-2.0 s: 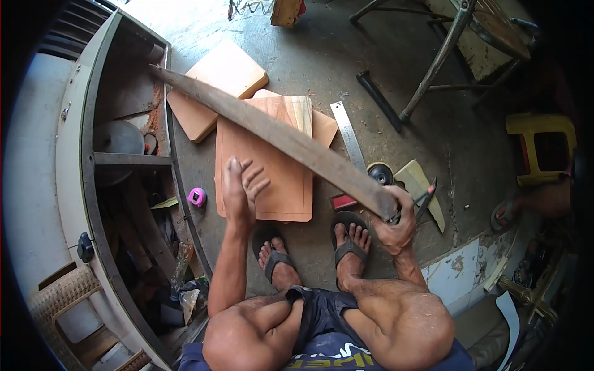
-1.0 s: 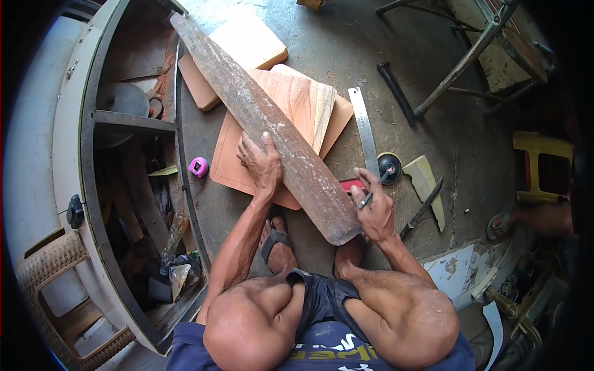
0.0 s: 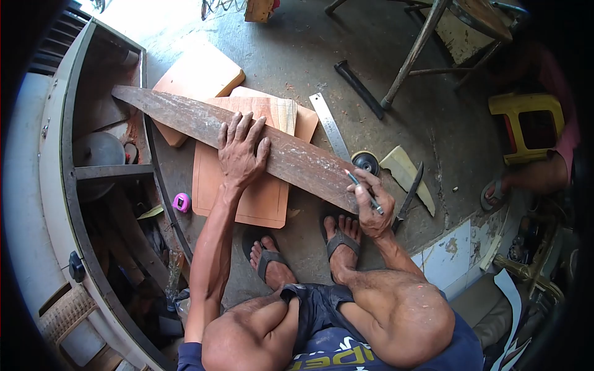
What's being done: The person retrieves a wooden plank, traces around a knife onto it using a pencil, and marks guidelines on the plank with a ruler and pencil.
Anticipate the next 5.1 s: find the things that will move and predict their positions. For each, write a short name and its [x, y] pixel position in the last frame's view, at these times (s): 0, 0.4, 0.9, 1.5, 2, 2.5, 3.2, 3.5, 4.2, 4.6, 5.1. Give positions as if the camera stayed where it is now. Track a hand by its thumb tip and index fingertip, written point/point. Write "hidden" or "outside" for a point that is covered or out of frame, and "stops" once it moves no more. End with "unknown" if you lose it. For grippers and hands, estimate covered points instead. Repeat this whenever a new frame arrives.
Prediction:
long tapered wooden plank: [251, 141] [251, 142] [238, 135] [229, 131] [230, 133] [272, 143] [292, 147] [296, 147] [291, 147] [287, 147] [292, 149]
dark pencil: [364, 191] [364, 192] [355, 186] [356, 180] [359, 170] [401, 151] [397, 204] [417, 191] [405, 178] [380, 178] [420, 220]
left hand: [265, 139]/[262, 118] [266, 140]/[262, 118] [266, 140]/[261, 118] [268, 141]/[262, 118] [262, 178]/[268, 125] [297, 176]/[296, 124] [303, 175]/[302, 127] stops
right hand: [359, 186]/[354, 175] [351, 186]/[351, 170] [345, 182]/[347, 165] [342, 183]/[348, 163] [343, 171]/[352, 153] [390, 149]/[396, 137] [389, 193]/[393, 181] [413, 180]/[413, 172] [401, 170]/[405, 161] [375, 169]/[378, 157] [416, 207]/[422, 206]

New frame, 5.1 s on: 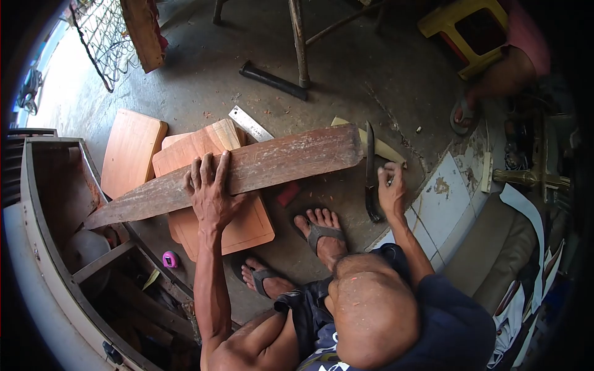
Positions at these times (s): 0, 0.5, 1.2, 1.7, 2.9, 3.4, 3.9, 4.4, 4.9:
long tapered wooden plank: [232, 173] [230, 183] stops
knife with dark handle: [370, 173] [377, 150] [290, 160] [294, 160] [293, 160] [290, 159] [287, 159] stops
dark pencil: [389, 181] [404, 184] [371, 133] [391, 158] [374, 160] [372, 160] [368, 160] stops
left hand: [247, 192]/[225, 154] [235, 203]/[224, 167] [269, 211]/[275, 194] [330, 235]/[337, 218] [308, 238]/[314, 224] [307, 239]/[313, 224] [305, 235]/[312, 219] [318, 219]/[329, 195] [326, 200]/[330, 165]
right hand: [378, 169]/[386, 166] [378, 187]/[391, 181] [346, 145]/[349, 127] [374, 152]/[375, 146] [347, 168]/[358, 143] [345, 166]/[357, 142] [340, 165]/[352, 141] stops

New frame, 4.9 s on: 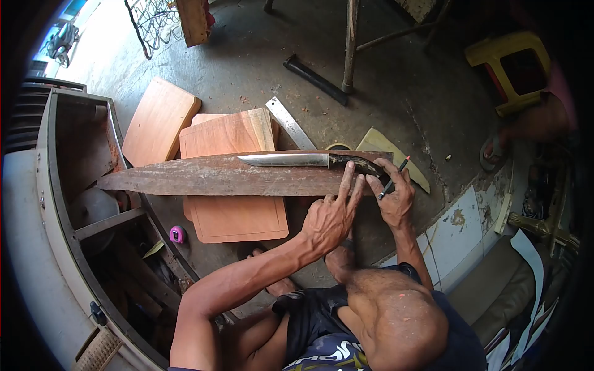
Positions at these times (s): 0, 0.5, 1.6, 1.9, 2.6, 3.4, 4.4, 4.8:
knife with dark handle: [316, 160] [313, 160] [313, 160] [313, 160] [433, 165] [410, 182] [408, 193] [408, 193]
metal try square with red handle: [293, 128] [293, 128] [293, 128] [293, 128] [293, 128] [314, 129] [309, 170] [313, 175]
dark pencil: [394, 178] [352, 177] [344, 178] [347, 178] [426, 204] [399, 211] [367, 215] [377, 205]
left hand: [348, 210]/[359, 176] [341, 211]/[349, 188] [340, 214]/[342, 199] [338, 214]/[344, 195] [308, 225]/[316, 198] [334, 208]/[328, 199] [299, 134]/[296, 126] [307, 136]/[307, 122]
right hand: [370, 177]/[381, 159] [344, 172]/[346, 165] [333, 179]/[335, 170] [335, 179]/[335, 169] [425, 190]/[435, 180] [391, 205]/[404, 191] [348, 233]/[352, 212] [359, 220]/[363, 201]

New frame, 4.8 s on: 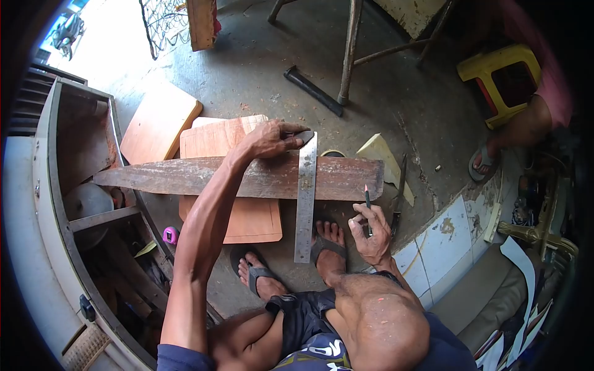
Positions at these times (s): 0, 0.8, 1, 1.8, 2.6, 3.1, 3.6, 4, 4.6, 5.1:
metal try square with red handle: [307, 181] [305, 187] [306, 187] [307, 187] [307, 187] [307, 187] [307, 187] [308, 187] [300, 178] [363, 177]
dark pencil: [368, 209] [349, 204] [341, 187] [333, 196] [332, 220] [331, 186] [330, 178] [332, 182] [325, 221] hidden
left hand: [304, 142]/[304, 130] [300, 149]/[300, 130] [300, 150]/[301, 133] [299, 149]/[301, 131] [300, 150]/[301, 132] [299, 150]/[300, 132] [300, 149]/[300, 132] [300, 150]/[301, 131] [292, 134]/[279, 134] [262, 173]/[247, 143]
right hand: [352, 223]/[355, 205] [333, 214]/[338, 194] [333, 184]/[330, 174] [323, 189]/[323, 187] [322, 209]/[319, 203] [324, 182]/[323, 172] [322, 177]/[321, 165] [325, 182]/[325, 169] [321, 224]/[322, 214] [366, 206]/[351, 208]

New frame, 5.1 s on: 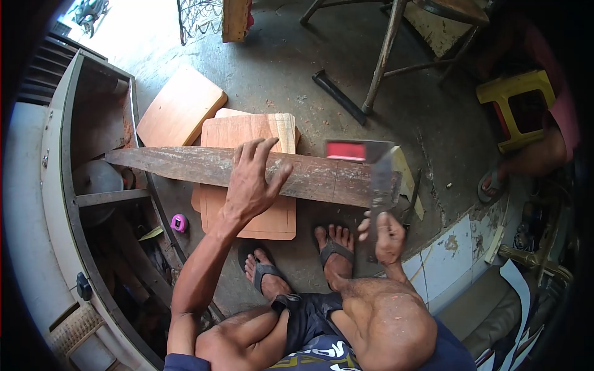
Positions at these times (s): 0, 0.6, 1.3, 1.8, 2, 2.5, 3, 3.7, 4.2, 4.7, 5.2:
long tapered wooden plank: [258, 172] [258, 167] [249, 162] [248, 160] [243, 154] stops
metal try square with red handle: [381, 185] [417, 211] [419, 202] [396, 178] [335, 188] [291, 204] [288, 201] [289, 197] [291, 196] [292, 192] [293, 190]
dark pencil: hidden hidden hidden hidden hidden [301, 257] [288, 251] [287, 246] [290, 240] [291, 234] [293, 228]
left hand: [288, 171]/[276, 139] [264, 177]/[286, 147] [255, 188]/[291, 171] [239, 169]/[272, 148] [249, 176]/[259, 140] [286, 197]/[289, 163] [283, 191]/[293, 159] [289, 186]/[300, 153] [295, 185]/[300, 153] [295, 180]/[296, 148] [296, 181]/[296, 146]
right hand: [383, 214]/[368, 215] [417, 218]/[404, 221] [419, 213]/[406, 217] [394, 196]/[378, 198] [336, 199]/[321, 194] [289, 219]/[278, 224] [281, 214]/[268, 215] [285, 208]/[272, 208] [288, 208]/[274, 210] [289, 204]/[278, 208] [286, 208]/[277, 217]

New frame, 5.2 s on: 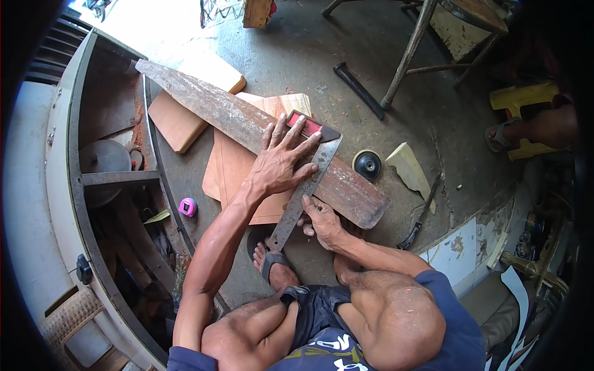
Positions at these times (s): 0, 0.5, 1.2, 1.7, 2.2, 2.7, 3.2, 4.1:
dark pencil: [309, 216] [311, 209] [311, 207] [311, 207] [328, 192] [347, 173] [350, 183] [349, 172]
left hand: [316, 169]/[318, 134] [314, 168]/[316, 134] [311, 167]/[312, 132] [313, 172]/[316, 142] [314, 175]/[317, 149] stops
right hand: [304, 196]/[293, 205] [296, 205]/[287, 207] [294, 203]/[289, 204] [295, 204]/[289, 205] [315, 206]/[315, 221] [342, 165]/[341, 164] [337, 171]/[338, 178] [339, 174]/[339, 174]

